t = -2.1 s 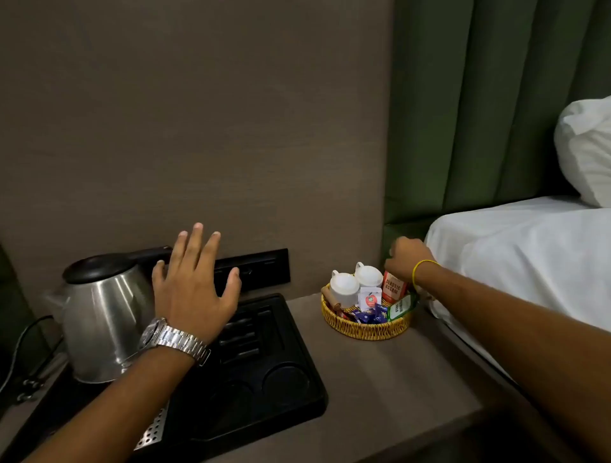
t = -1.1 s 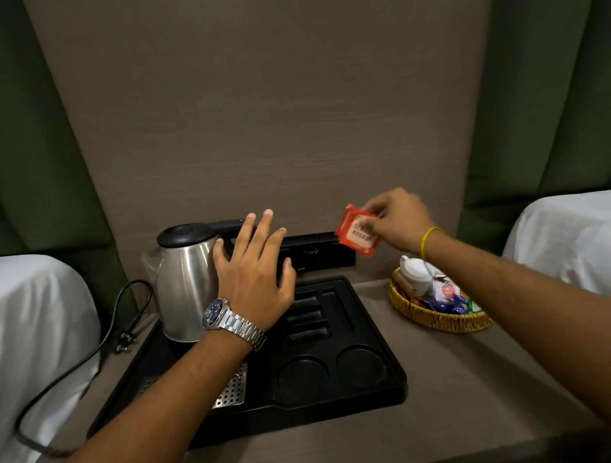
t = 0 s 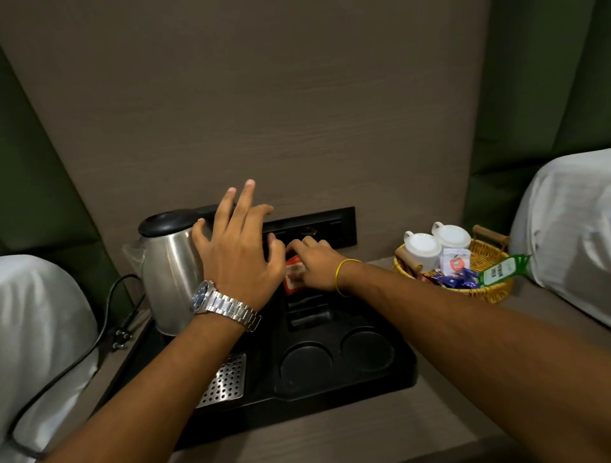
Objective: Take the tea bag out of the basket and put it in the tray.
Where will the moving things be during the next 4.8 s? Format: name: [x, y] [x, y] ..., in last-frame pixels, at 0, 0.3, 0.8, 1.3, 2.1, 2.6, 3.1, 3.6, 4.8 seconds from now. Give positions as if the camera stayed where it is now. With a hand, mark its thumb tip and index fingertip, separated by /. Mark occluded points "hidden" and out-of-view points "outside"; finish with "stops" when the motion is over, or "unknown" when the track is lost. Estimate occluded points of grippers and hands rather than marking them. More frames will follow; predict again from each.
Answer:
red tea bags: [295, 275] [308, 282] [308, 282] [310, 281] [309, 267] [305, 259] [296, 264] stops
green tea bags: [502, 271] [502, 271] [496, 277] [493, 272] [427, 222] [388, 261] [340, 257] [303, 287] [302, 288]
left hand: [272, 240]/[267, 211] [279, 241]/[275, 219] [294, 233]/[292, 213] [295, 303]/[302, 298] [297, 287]/[300, 261] [309, 297]/[322, 267] [296, 254]/[311, 229] [249, 246]/[264, 221] [291, 302]/[285, 271]
right hand: [296, 272]/[292, 251] [412, 224]/[428, 216] [504, 267]/[506, 264] [509, 255]/[503, 265] [444, 217]/[440, 204] [404, 254]/[403, 237] [351, 251]/[345, 230] [310, 273]/[297, 264] [424, 252]/[421, 242]

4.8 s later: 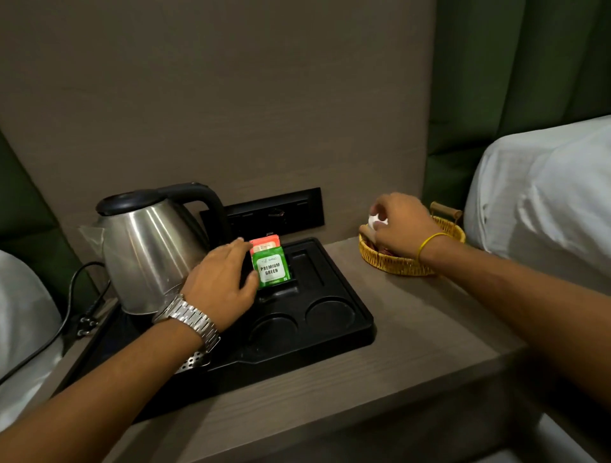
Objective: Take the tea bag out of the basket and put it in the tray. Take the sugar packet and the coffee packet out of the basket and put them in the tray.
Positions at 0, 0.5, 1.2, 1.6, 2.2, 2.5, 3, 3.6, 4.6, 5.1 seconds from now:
white sugar packet: hidden [414, 236] [411, 237] [409, 192] [277, 277] [276, 286] stops
blue sachet: [420, 251] [420, 251] [420, 251] [420, 251] [420, 251] [420, 251] [420, 251] [414, 250] [416, 214] [315, 277]
left hand: [256, 276]/[250, 247] [258, 319]/[243, 293] [261, 323]/[244, 298] [261, 323]/[243, 298] [260, 325]/[243, 299] [259, 325]/[243, 299] [259, 325]/[245, 299] [259, 325]/[245, 300] [257, 323]/[247, 301] [252, 327]/[245, 295]
right hand: [382, 226]/[381, 217] [422, 239]/[425, 234] [419, 237]/[419, 225] [413, 192]/[411, 185] [281, 274]/[281, 267] [278, 285]/[279, 272] [410, 228]/[423, 223] [420, 256]/[433, 229] [407, 209]/[413, 204] [313, 265]/[313, 252]

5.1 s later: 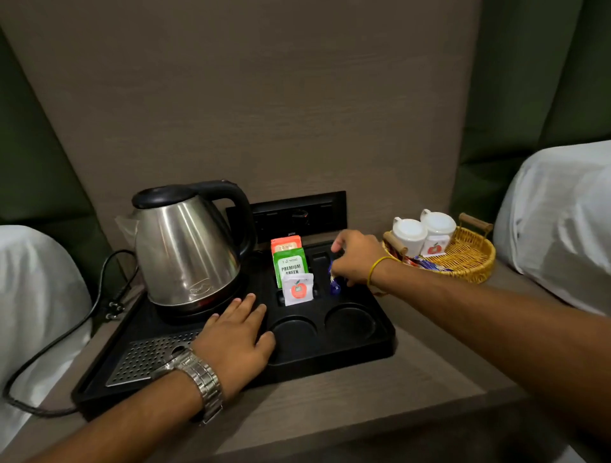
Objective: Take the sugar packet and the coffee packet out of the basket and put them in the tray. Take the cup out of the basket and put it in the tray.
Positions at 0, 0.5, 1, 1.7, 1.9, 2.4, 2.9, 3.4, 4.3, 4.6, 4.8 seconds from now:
red coffee sachet: hidden hidden hidden hidden hidden [427, 232] [358, 223] [319, 251] [321, 261] stops
right hand: [334, 270]/[334, 256] [395, 218]/[401, 220] [401, 257]/[409, 256] [407, 257]/[405, 259] [408, 255]/[409, 262] [449, 233]/[438, 234] [364, 233]/[360, 233] [322, 260]/[325, 258] [411, 256]/[396, 219] stops

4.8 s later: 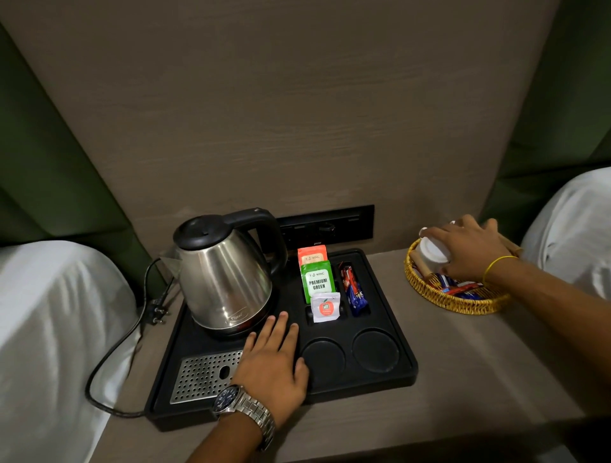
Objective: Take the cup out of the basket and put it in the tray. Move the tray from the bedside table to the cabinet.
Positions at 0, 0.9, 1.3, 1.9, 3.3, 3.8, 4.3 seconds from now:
white cup: [432, 253] [339, 335] [316, 355] stops
white cup: [465, 242] [465, 242] [465, 242] [451, 242] [372, 341] [375, 345] [375, 345]
left hand: [303, 358]/[295, 318] [297, 355]/[294, 321] [292, 355]/[292, 323] [286, 359]/[290, 323] [287, 360]/[288, 328] [169, 346]/[177, 356] [183, 318]/[180, 329]
right hand: [437, 275]/[426, 233] [345, 364]/[328, 310] [322, 378]/[305, 327] [434, 258]/[438, 228] [355, 352]/[354, 310] [381, 312]/[397, 297] [358, 269]/[362, 301]

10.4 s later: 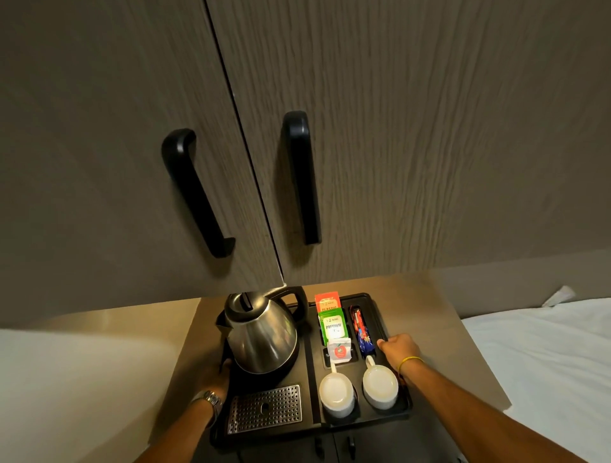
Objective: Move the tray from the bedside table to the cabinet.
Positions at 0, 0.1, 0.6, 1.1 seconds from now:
left hand: [228, 359]/[232, 375] [227, 358]/[233, 374] [219, 364]/[222, 371] [227, 462]/[209, 398]
right hand: [380, 343]/[381, 355] [379, 345]/[381, 356] [383, 362]/[379, 351] [385, 433]/[395, 379]

